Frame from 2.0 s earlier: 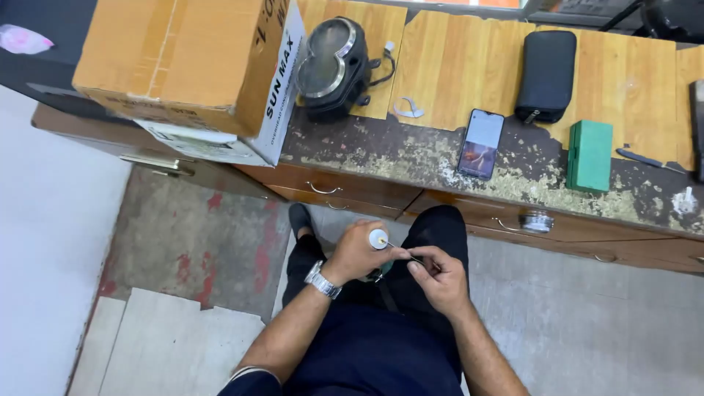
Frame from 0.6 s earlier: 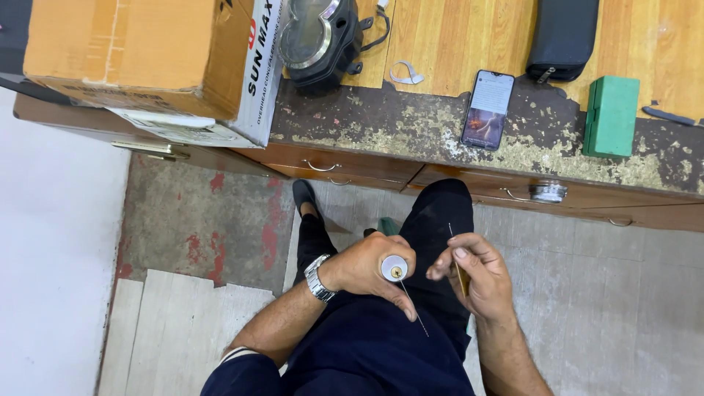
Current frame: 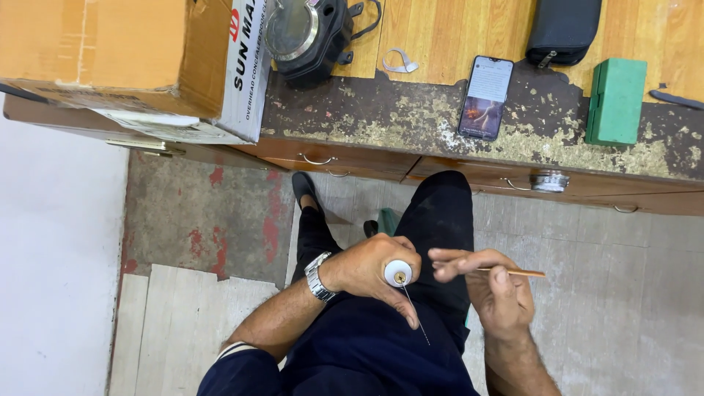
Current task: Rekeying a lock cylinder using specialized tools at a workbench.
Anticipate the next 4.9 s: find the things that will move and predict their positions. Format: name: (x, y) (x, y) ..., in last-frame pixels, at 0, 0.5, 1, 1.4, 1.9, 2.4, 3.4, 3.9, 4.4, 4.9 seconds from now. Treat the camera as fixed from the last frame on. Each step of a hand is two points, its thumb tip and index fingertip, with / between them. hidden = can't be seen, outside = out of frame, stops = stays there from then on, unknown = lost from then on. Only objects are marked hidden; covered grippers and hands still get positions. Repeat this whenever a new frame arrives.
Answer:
round silver lock cylinder: (397, 274) (391, 265) (387, 266) (386, 264) (384, 260) (383, 261) (381, 257) (380, 262) (384, 271) (390, 289)
wooden-handled lock pick: (515, 272) (469, 262) (464, 269) (470, 256) (463, 247) (465, 246) (453, 281) (452, 233) (481, 282) (458, 325)
thin metal tension wrench: (416, 315) (411, 300) (406, 301) (406, 299) (405, 294) (404, 294) (402, 290) (402, 298) (400, 312) (398, 336)
left hand: (407, 319)/(404, 285) (404, 311)/(399, 277) (400, 311)/(393, 277) (402, 311)/(390, 274) (403, 304)/(389, 269) (404, 305)/(390, 269) (402, 299)/(388, 268) (399, 309)/(384, 274) (394, 324)/(386, 285) (392, 345)/(398, 310)
right hand: (497, 269)/(457, 269) (457, 263)/(443, 261) (448, 274)/(432, 267) (452, 264)/(453, 261) (454, 255)/(444, 245) (455, 255)/(443, 247) (425, 269)/(426, 264) (433, 246)/(437, 219) (472, 287)/(466, 282) (427, 320)/(425, 316)

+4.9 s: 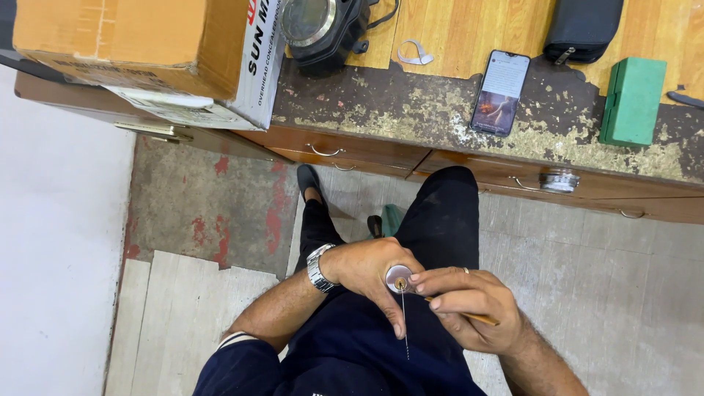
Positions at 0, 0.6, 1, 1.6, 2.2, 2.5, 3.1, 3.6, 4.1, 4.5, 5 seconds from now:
round silver lock cylinder: (398, 278) (402, 287) (403, 290) (404, 288) (406, 289) (406, 289) (408, 283) (414, 282) (419, 284) (422, 272) (414, 260)
wooden-handled lock pick: (468, 315) (460, 338) (453, 339) (448, 342) (452, 328) (444, 335) (449, 320) (456, 345) (451, 336) (479, 311) (459, 292)
thin metal tension wrench: (405, 324) (406, 331) (406, 333) (409, 329) (409, 330) (407, 331) (411, 325) (424, 322) (427, 326) (436, 312) (429, 296)
left hand: (399, 333)/(406, 299) (398, 343)/(412, 309) (400, 344)/(407, 310) (403, 343)/(413, 307) (401, 344)/(421, 310) (400, 345)/(415, 307) (404, 338)/(419, 301) (419, 338)/(425, 299) (421, 337)/(425, 296) (431, 325)/(435, 284) (424, 309)/(418, 270)
right hand: (436, 309)/(435, 305) (430, 327)/(426, 322) (426, 328)/(420, 321) (424, 321)/(418, 316) (421, 311)/(421, 307) (418, 314)/(413, 308) (418, 303)/(420, 299) (431, 321)/(427, 315) (427, 317)/(428, 308) (457, 307)/(445, 293) (490, 284)/(467, 283)

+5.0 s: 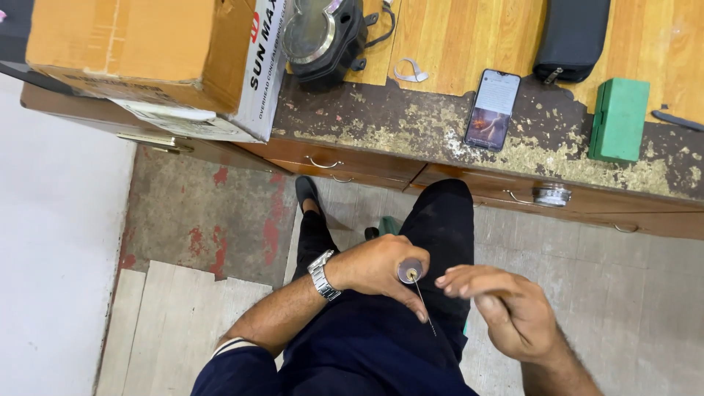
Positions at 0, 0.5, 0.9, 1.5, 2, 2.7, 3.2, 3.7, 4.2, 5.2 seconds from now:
round silver lock cylinder: (409, 271) (399, 255) (403, 256) (408, 255) (410, 285) (409, 302) (410, 290) (425, 262) (427, 251) (413, 270)
wooden-handled lock pick: (453, 302) (439, 289) (432, 290) (448, 280) (448, 299) (465, 300) (471, 302) (478, 305) (486, 308) (452, 338)
thin metal tension wrench: (425, 306) (414, 280) (414, 285) (422, 276) (425, 299) (431, 310) (452, 277) (462, 245) (466, 236) (455, 251)
left hand: (419, 319)/(414, 280) (414, 297)/(407, 262) (423, 272)/(411, 260) (413, 282)/(418, 257) (417, 314)/(445, 285) (435, 318)/(451, 303) (442, 275)/(446, 271) (448, 244)/(464, 239) (448, 235)/(465, 230) (444, 252)/(450, 246)
right hand: (483, 294)/(460, 293) (426, 297)/(438, 313) (419, 299)/(415, 310) (431, 288)/(427, 301) (436, 311)/(437, 324) (445, 315)/(472, 324) (495, 275)/(515, 289) (468, 272)/(464, 291) (466, 298)/(447, 272) (423, 316)/(427, 316)

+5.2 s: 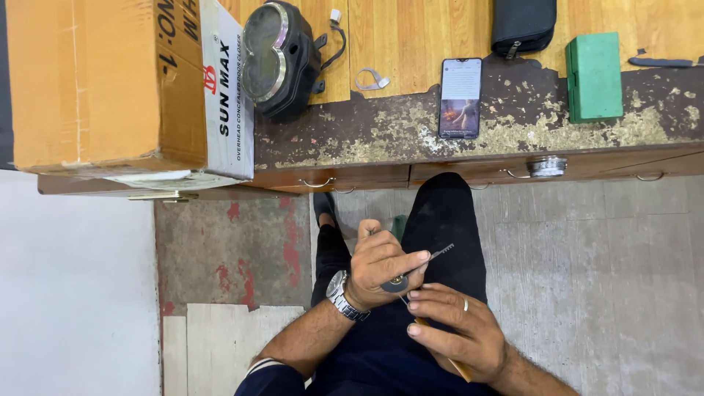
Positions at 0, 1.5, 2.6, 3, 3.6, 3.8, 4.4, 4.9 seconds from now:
wooden-handled lock pick: (442, 345) (444, 327) (432, 331) (430, 330) (454, 289) (452, 278) stops
left hand: (425, 257)/(425, 253) (423, 253)/(430, 248) (422, 252)/(429, 246) (421, 252)/(429, 246) (431, 260)/(438, 246) stops
right hand: (413, 327)/(412, 328) (415, 304)/(405, 298) (413, 308)/(401, 304) (413, 304)/(401, 299) (421, 288)/(413, 280) (427, 280)/(417, 273) stops

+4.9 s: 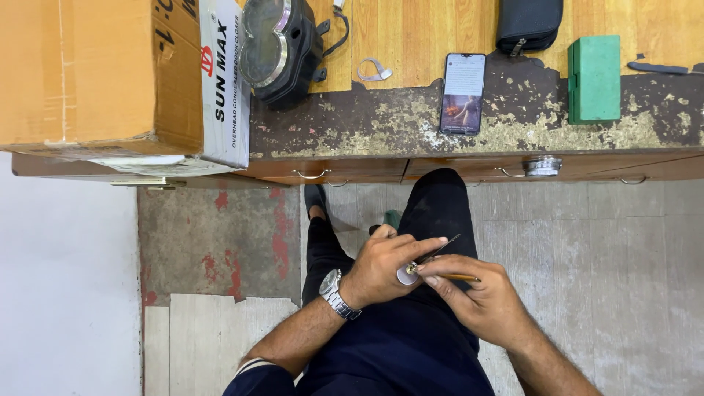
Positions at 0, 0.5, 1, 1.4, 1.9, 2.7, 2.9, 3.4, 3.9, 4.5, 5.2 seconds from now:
round silver lock cylinder: (407, 274) (407, 272) (407, 268) (409, 264) (407, 260) (409, 274) (409, 274) (409, 274) (409, 278) (410, 281) (404, 250)
wooden-handled lock pick: (455, 276) (450, 266) (444, 261) (439, 261) (443, 258) (449, 300) (453, 297) (451, 289) (447, 288) (445, 274) (432, 234)
thin metal tension wrench: (439, 249) (441, 245) (442, 242) (438, 240) (431, 236) (440, 246) (440, 245) (440, 246) (436, 246) (434, 251) (424, 220)
left hand: (434, 263)/(442, 240) (430, 261)/(441, 239) (429, 264)/(440, 240) (425, 263)/(438, 237) (422, 257)/(429, 231) (429, 255)/(440, 236) (427, 253)/(439, 235) (433, 258)/(440, 239) (437, 272)/(438, 237) (435, 281)/(438, 239) (425, 249)/(424, 219)
right hand: (428, 281)/(420, 270) (431, 268)/(423, 259) (427, 266)/(420, 254) (423, 263)/(416, 255) (427, 257)/(419, 251) (431, 296)/(426, 283) (435, 293)/(427, 281) (434, 287)/(425, 274) (429, 288)/(422, 281) (430, 273)/(419, 269) (420, 234)/(409, 237)

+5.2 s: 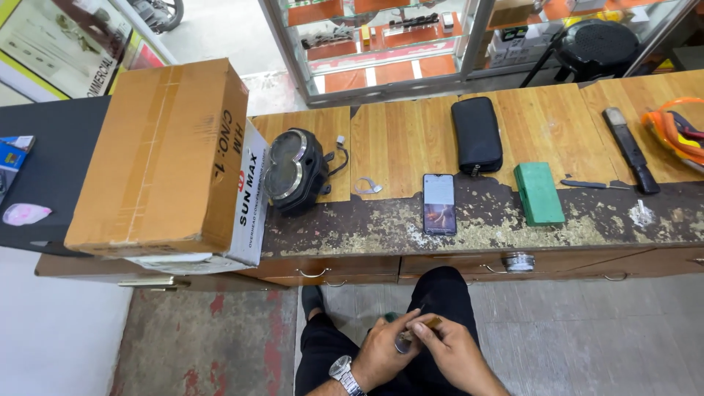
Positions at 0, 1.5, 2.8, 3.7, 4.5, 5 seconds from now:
round silver lock cylinder: (403, 342) (389, 342) (395, 336) (394, 359) stops
wooden-handled lock pick: (427, 324) (426, 352) (439, 319) (454, 384) (436, 375) (435, 364)
thin metal tension wrench: (418, 311) (405, 308) (416, 308) (425, 328) (418, 326) (417, 325)
left hand: (422, 340)/(419, 311) (405, 324)/(407, 301) (408, 324)/(414, 307) (422, 347)/(421, 328) (415, 341)/(417, 323) (419, 347)/(414, 322)
right hand: (416, 324)/(406, 328) (410, 352)/(399, 342) (427, 315)/(414, 313) (428, 378)/(419, 369) (413, 371)/(406, 358) (415, 362)/(407, 351)

